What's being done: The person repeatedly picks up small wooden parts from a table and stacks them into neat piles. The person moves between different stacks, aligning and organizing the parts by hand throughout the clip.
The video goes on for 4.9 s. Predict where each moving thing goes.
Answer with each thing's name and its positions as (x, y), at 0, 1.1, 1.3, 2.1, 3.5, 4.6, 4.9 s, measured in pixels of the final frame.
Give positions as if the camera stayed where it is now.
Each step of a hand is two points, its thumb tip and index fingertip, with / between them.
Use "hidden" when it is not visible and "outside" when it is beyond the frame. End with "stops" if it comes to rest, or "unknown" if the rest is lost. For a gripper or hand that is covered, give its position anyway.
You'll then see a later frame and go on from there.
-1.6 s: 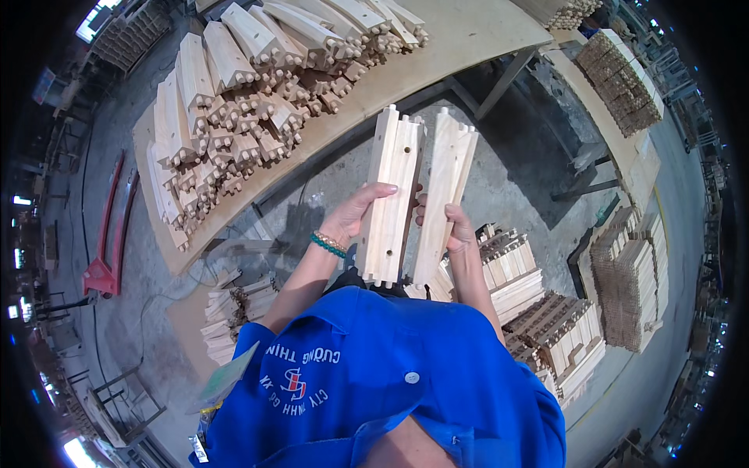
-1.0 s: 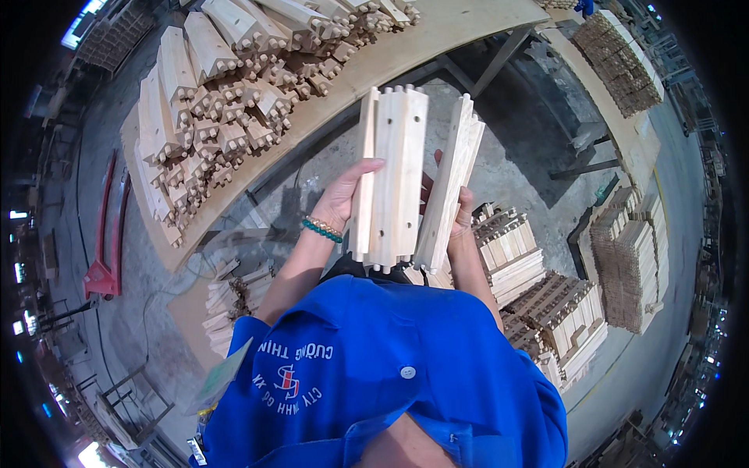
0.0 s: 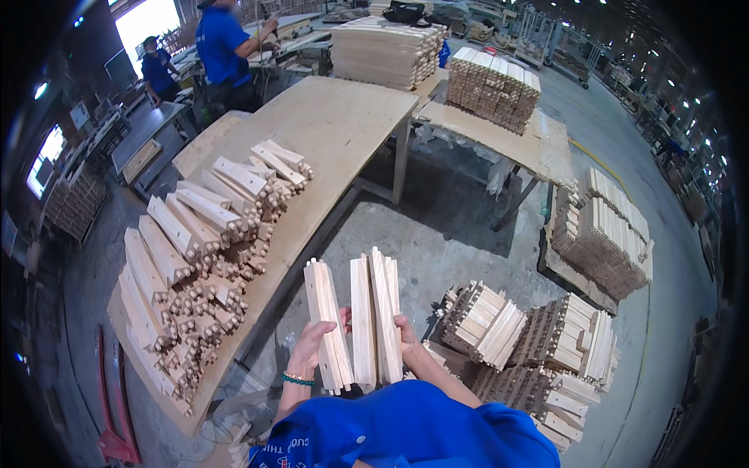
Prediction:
bundle of wooden slats: (328, 325) (337, 327) (332, 328) (335, 334) (323, 342) stops
bundle of wooden slats: (377, 318) (374, 322) (374, 322) (376, 327) (389, 325) (396, 327) (396, 325)
left hand: (335, 323)/(344, 312) (349, 327)/(344, 307) (340, 323)/(339, 310) (334, 330)/(345, 321) (312, 328)/(326, 322) (317, 331)/(331, 317) (315, 335)/(327, 322)
right hand: (396, 318)/(367, 312) (379, 325)/(359, 320) (384, 323)/(362, 319) (391, 333)/(360, 324) (406, 326)/(375, 311) (413, 327)/(385, 309) (413, 327)/(383, 312)

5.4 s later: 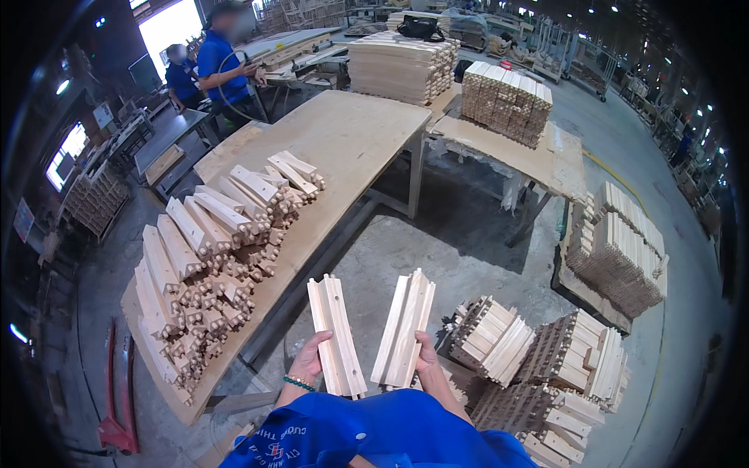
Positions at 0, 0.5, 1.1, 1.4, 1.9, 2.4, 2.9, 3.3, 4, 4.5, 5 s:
bundle of wooden slats: (335, 336) (361, 336) (361, 329) (358, 324) (383, 323) (378, 261) (299, 190) (228, 253) (228, 253) hidden hidden
bundle of wooden slats: (404, 329) (392, 333) (395, 322) (395, 318) (414, 318) (407, 250) (321, 162) (246, 217) (246, 217) hidden hidden
wooden slat with holes: hidden hidden hidden hidden hidden hidden hidden hidden (287, 131) (295, 160) (303, 165)
left hand: (331, 332)/(344, 326) (358, 332)/(362, 323) (353, 329)/(361, 319) (356, 324)/(358, 308) (376, 317)/(373, 305) (356, 241)/(329, 231) (259, 163)/(224, 165) (223, 211)/(199, 209) (283, 179)/(265, 156) (275, 186)/(268, 171) (278, 192)/(270, 182)
right hand: (415, 333)/(398, 322) (387, 341)/(375, 331) (383, 332)/(378, 313) (386, 327)/(380, 307) (403, 320)/(396, 314) (386, 240)/(378, 238) (288, 146)/(282, 156) (227, 186)/(222, 176) (252, 171)/(243, 171) (298, 187)/(296, 162) (312, 174)/(306, 154)

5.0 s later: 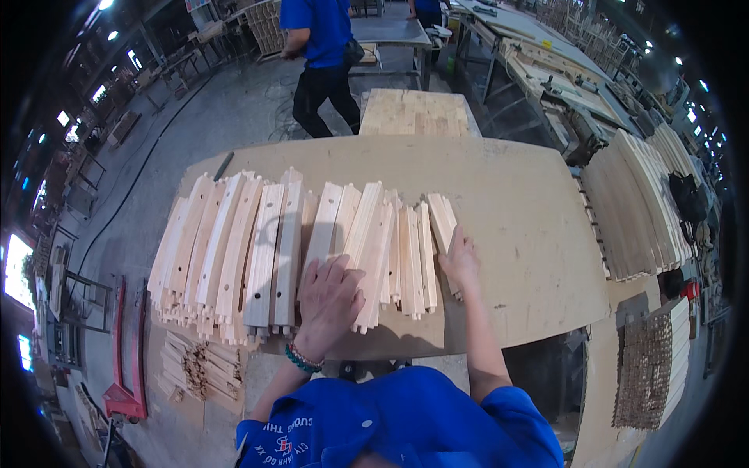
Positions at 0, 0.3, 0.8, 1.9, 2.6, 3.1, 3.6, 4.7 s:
wooden slat with holes: (446, 240) (456, 248) (426, 258) (426, 258) (426, 258) (426, 258) (427, 259) (432, 255)
left hand: (357, 294)/(361, 274) (365, 298)/(364, 269) (355, 287)/(344, 249) (370, 295)/(364, 253) (429, 319)/(427, 325) (416, 329)/(412, 331) (428, 337)/(423, 337) (418, 329)/(413, 331)
right hand: (445, 257)/(464, 226) (451, 246)/(454, 231) (328, 273)/(342, 231) (418, 246)/(422, 239) (429, 244)/(432, 234) (436, 241)/(434, 234) (440, 250)/(441, 244) (434, 255)/(440, 244)

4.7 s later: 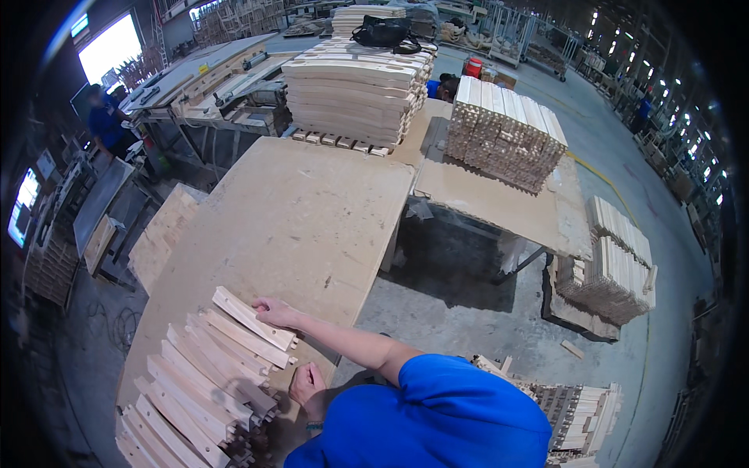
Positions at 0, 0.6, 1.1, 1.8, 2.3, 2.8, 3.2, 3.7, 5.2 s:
wooden slat with holes: (253, 319) (253, 319) (253, 319) (254, 319) (254, 318) (256, 319) (263, 312) (258, 311) (234, 327)
right hand: (256, 317)/(253, 305) (257, 318)/(254, 305) (257, 318)/(254, 305) (258, 316)/(253, 303) (258, 317)/(254, 301) (260, 314)/(256, 300) (272, 301)/(266, 285) (279, 330)/(271, 306) (222, 371)/(214, 334)

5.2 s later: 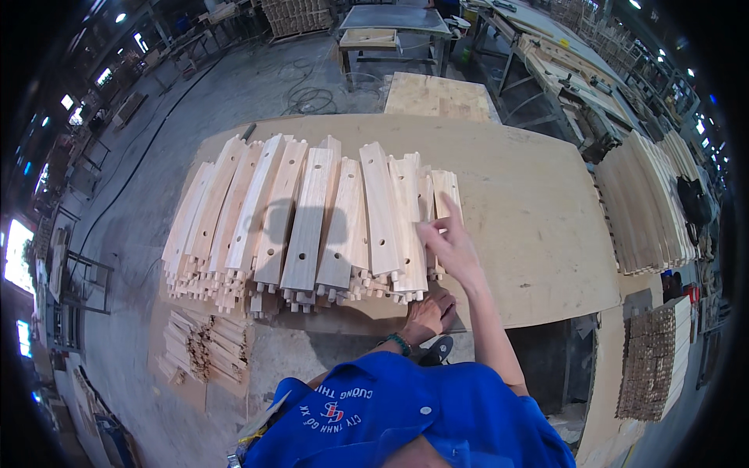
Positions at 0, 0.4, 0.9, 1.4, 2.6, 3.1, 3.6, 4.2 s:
wooden slat with holes: (407, 228) (424, 226) (402, 224) (413, 225) (408, 224) (408, 224) (408, 224) hidden
left hand: (456, 310)/(457, 303) (461, 310)/(462, 302) (459, 312)/(458, 303) (453, 313)/(453, 306) (264, 309)/(249, 308) (273, 305)/(258, 309) (274, 306)/(259, 307) (223, 325)/(226, 318)
right hand: (430, 229)/(452, 203) (435, 226)/(430, 210) (398, 242)/(413, 209) (409, 241)/(421, 215) (473, 219)/(477, 208) (471, 216)/(472, 204) (456, 217)/(462, 204) (476, 236)/(484, 220)

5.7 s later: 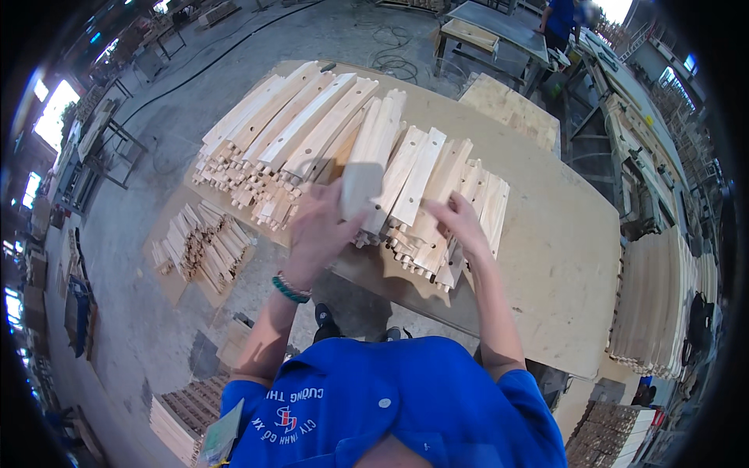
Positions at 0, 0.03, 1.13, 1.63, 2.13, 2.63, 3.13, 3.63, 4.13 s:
bunch of drilled wooden slats: (396, 173) (401, 171) (466, 160) (228, 183) (207, 277) (228, 292) (225, 283) (231, 281) (231, 281)
left hand: (356, 212)/(328, 185) (369, 214)/(339, 181) (419, 214)/(391, 177) (183, 254)/(177, 223) (180, 288)/(188, 285) (200, 286)/(209, 288) (206, 276)/(207, 282) (216, 275)/(208, 285) (220, 300)/(214, 308)
right hand: (433, 203)/(443, 203) (429, 202)/(439, 205) (461, 225)/(452, 210) (233, 260)/(239, 223) (177, 273)/(190, 268) (197, 276)/(206, 276) (207, 278)/(212, 271) (226, 279)/(228, 274) (263, 290)/(267, 288)

